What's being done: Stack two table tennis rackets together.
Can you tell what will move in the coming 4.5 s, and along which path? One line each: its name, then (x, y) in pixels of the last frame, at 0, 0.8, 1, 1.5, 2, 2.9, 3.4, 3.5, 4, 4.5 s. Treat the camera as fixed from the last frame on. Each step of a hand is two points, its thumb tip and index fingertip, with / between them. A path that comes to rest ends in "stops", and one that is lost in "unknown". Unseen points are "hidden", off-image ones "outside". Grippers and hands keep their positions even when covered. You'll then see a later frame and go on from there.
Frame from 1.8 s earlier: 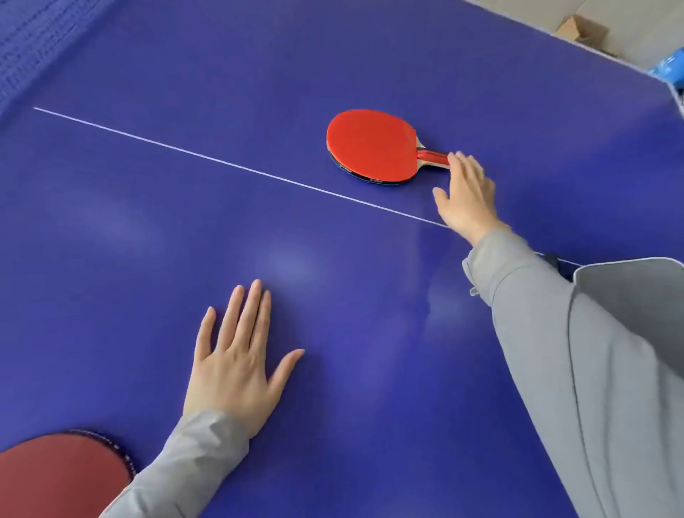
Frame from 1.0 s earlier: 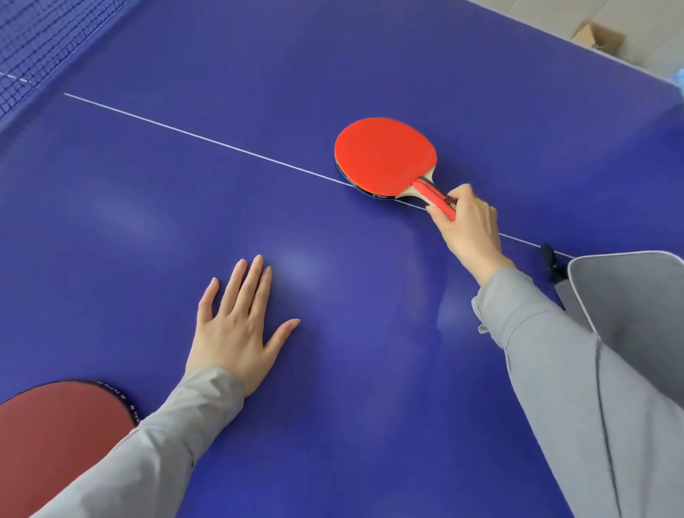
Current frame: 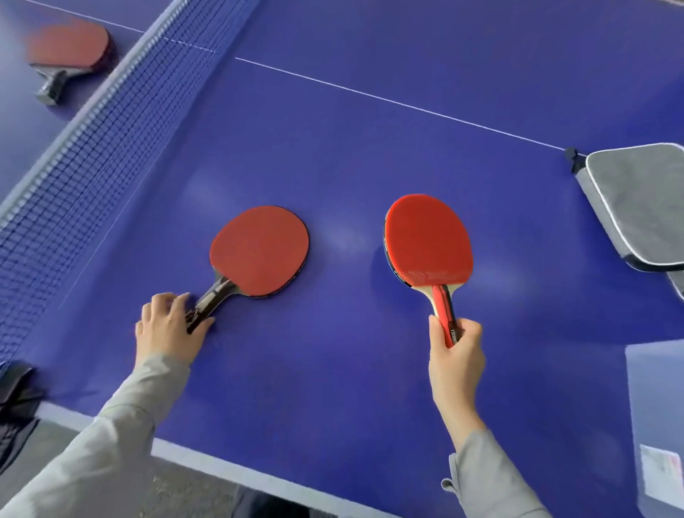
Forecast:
bright red racket with red handle: (431, 251) (360, 324) (327, 306) (288, 300) (285, 293) (155, 269) (148, 271) (148, 271) (151, 266) (151, 266)
dark red racket with black handle: (252, 260) (296, 285) (287, 285) (296, 295) (292, 293) (170, 272) stops
left hand: (209, 325)/(187, 304) (275, 382)/(265, 358) (272, 386)/(272, 362) (255, 374)/(271, 363) (264, 363)/(267, 366) (122, 335)/(126, 339) (113, 340)/(114, 345) (111, 342)/(118, 348) (175, 364)/(156, 329) (342, 374)/(334, 311)
right hand: (435, 316)/(447, 327) (332, 413)/(342, 416) (303, 394)/(314, 394) (259, 375)/(271, 379) (281, 392)/(304, 369) (308, 417)/(332, 379) (305, 410)/(331, 372) (304, 411)/(330, 375) (311, 406)/(344, 369) (440, 431)/(478, 393)

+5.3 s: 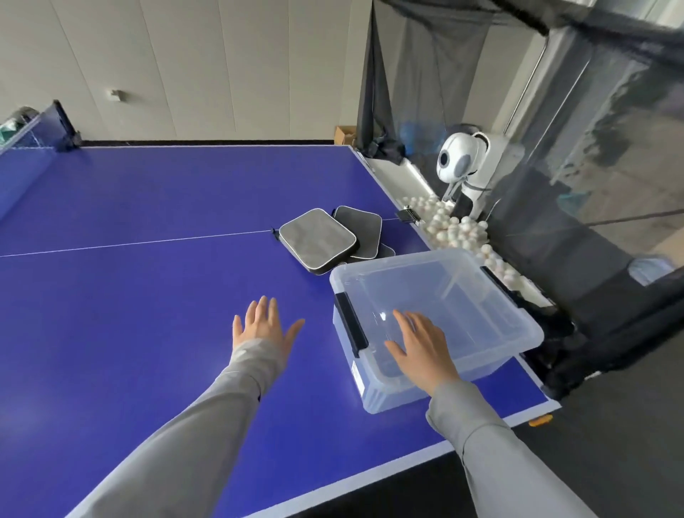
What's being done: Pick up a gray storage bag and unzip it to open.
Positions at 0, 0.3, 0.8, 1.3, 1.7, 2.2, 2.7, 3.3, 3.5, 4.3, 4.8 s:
gray zippered storage bag: (316, 239) (316, 239) (316, 239) (318, 240) (320, 235) (326, 201) (225, 277) (55, 365) (38, 377) (30, 367) (35, 345)
left hand: (298, 317)/(269, 294) (345, 277)/(321, 261) (354, 260)/(345, 272) (353, 262)/(340, 273) (354, 261)/(341, 272) (294, 245)/(300, 250) (170, 256)/(169, 255) (6, 339)/(3, 317) outside/(8, 320) outside outside
right hand: (389, 350)/(398, 323) (390, 300)/(396, 277) (372, 247)/(376, 235) (341, 233)/(357, 237) (339, 224)/(351, 223) (358, 199)/(367, 195) (263, 289)/(278, 281) (27, 268)/(23, 263) (12, 285)/(19, 286) (100, 264)/(106, 266) (107, 285)/(103, 289)

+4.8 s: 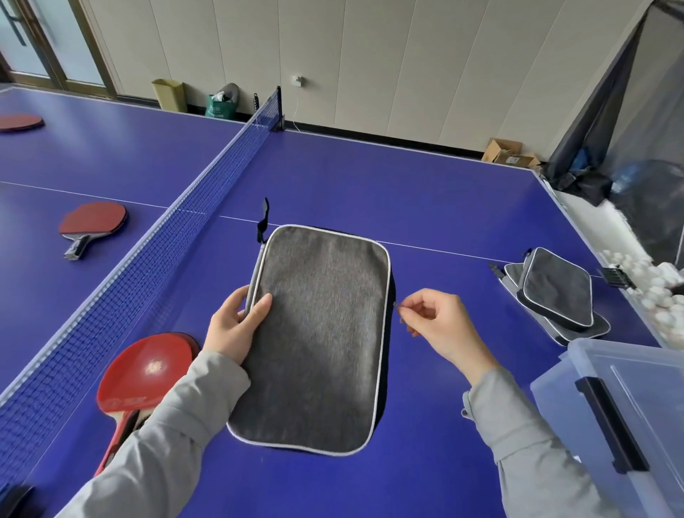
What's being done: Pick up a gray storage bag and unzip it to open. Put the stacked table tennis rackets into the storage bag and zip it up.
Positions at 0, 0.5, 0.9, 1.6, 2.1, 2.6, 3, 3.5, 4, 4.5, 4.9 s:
gray zippered storage bag: (315, 337) (302, 310) (302, 317) (305, 317) (364, 352) (372, 352) (351, 380) (338, 414) stops
left hand: (269, 294)/(270, 288) (249, 285)/(235, 285) (248, 307)/(227, 314) (263, 323)/(244, 336) (311, 331)/(317, 333) (392, 363)/(382, 346) (303, 384)/(306, 361) (247, 423)/(247, 401) (255, 420)/(232, 399) (176, 439)/(152, 419) (146, 441)/(112, 441)
right hand: (401, 309)/(400, 313) (392, 365)/(392, 368) (364, 393)/(364, 396) (341, 405)/(342, 408) (422, 343)/(395, 358) (385, 371)/(378, 357) (405, 399)/(404, 377) (425, 445)/(425, 431) (422, 448)/(437, 428) (352, 417)/(362, 394) (255, 420)/(264, 395)

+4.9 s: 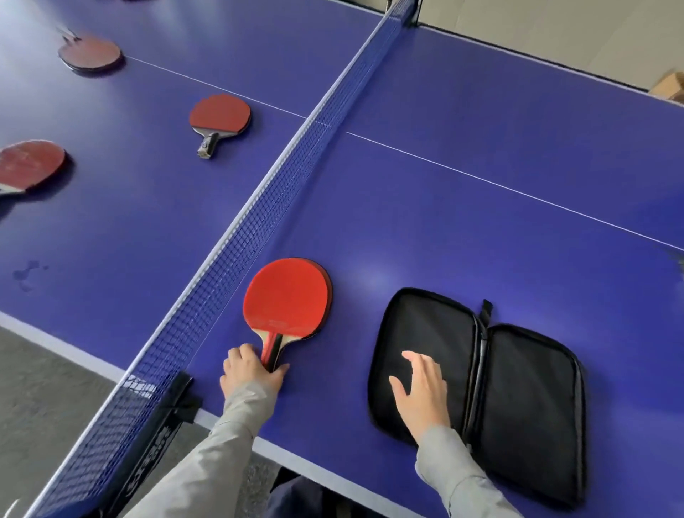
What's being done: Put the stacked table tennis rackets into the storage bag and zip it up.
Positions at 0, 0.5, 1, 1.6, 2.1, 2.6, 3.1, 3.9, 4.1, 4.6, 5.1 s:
bright red racket with red handle: (284, 305) (285, 296) (421, 304) (533, 385) (538, 391) (540, 392) (544, 388) (557, 392) (557, 392) (557, 392) hidden
dark red racket with black handle: (293, 309) (298, 300) (446, 312) (545, 389) (538, 390) (533, 387) (527, 386) (528, 387) (528, 387) hidden hidden
gray zippered storage bag: (477, 389) (477, 389) (477, 389) (477, 389) (477, 389) (477, 389) (477, 389) (477, 389) (475, 390) (561, 415) (542, 410)
left hand: (287, 364)/(255, 354) (280, 353)/(269, 359) (410, 364)/(397, 366) (530, 449)/(513, 443) (549, 457)/(512, 446) (515, 386)/(486, 370) (511, 384)/(485, 360) (424, 380)/(389, 351) (404, 400)/(376, 379) (578, 500)/(601, 440) (591, 457)/(548, 413)
right hand: (394, 374)/(403, 351) (390, 415)/(403, 379) (523, 426)/(544, 402) (581, 463)/(597, 428) (582, 459)/(598, 428) (568, 411)/(574, 390) (571, 411)/(580, 389) (593, 459)/(612, 435) (595, 475)/(604, 450) (620, 438)/(615, 415) (591, 428)/(598, 418)

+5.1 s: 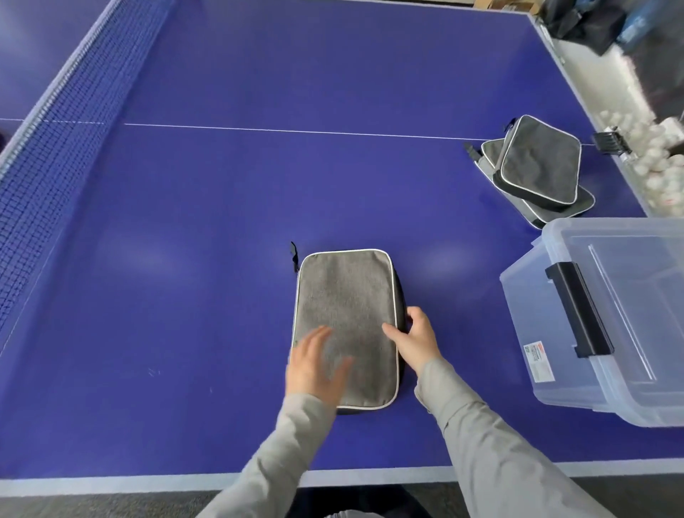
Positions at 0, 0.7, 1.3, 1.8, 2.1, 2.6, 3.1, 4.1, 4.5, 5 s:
gray zippered storage bag: (347, 328) (349, 331) (357, 330) (328, 283) (326, 265) (313, 262) (317, 267) (335, 291) (331, 330) (311, 337)
left hand: (354, 355)/(332, 330) (329, 320)/(310, 322) (339, 318)/(320, 306) (313, 281)/(290, 289) (314, 267)/(289, 282) (305, 267)/(278, 286) (300, 269)/(277, 279) (304, 296)/(286, 267) (310, 340)/(295, 284) (303, 339)/(303, 278)
right hand: (382, 327)/(394, 314) (388, 327)/(397, 300) (399, 320)/(404, 299) (372, 357)/(386, 354) (351, 344)/(361, 349) (360, 339)/(364, 347) (399, 330)/(404, 340) (417, 287)/(423, 291) (429, 255)/(427, 250) (403, 257)/(404, 254)

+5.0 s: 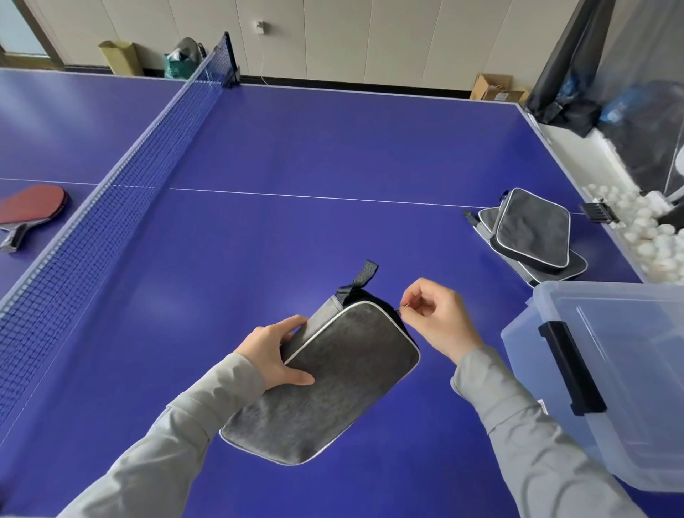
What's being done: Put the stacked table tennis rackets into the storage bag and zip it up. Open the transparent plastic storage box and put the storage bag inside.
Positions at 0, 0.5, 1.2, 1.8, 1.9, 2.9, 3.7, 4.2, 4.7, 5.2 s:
gray zippered storage bag: (323, 379) (329, 383) (200, 377) (80, 389) (85, 392) (88, 386) hidden hidden hidden hidden
transparent plastic storage box: (609, 379) (609, 379) (609, 379) (609, 379) (609, 379) (609, 379) (609, 379) (609, 379) (670, 387) (651, 382)
left hand: (315, 381)/(317, 327) (333, 375)/(332, 322) (192, 369)/(180, 340) (80, 379)/(81, 361) (80, 383)/(80, 369) (245, 370)/(239, 330) (651, 393)/(617, 333) (614, 351)/(574, 304) (619, 371)/(548, 325) (598, 377)/(561, 334)
right hand: (405, 311)/(405, 309) (387, 304)/(383, 302) (317, 377)/(324, 339) (272, 416)/(296, 375) (272, 417)/(295, 375) (308, 392)/(335, 354) outside outside outside outside

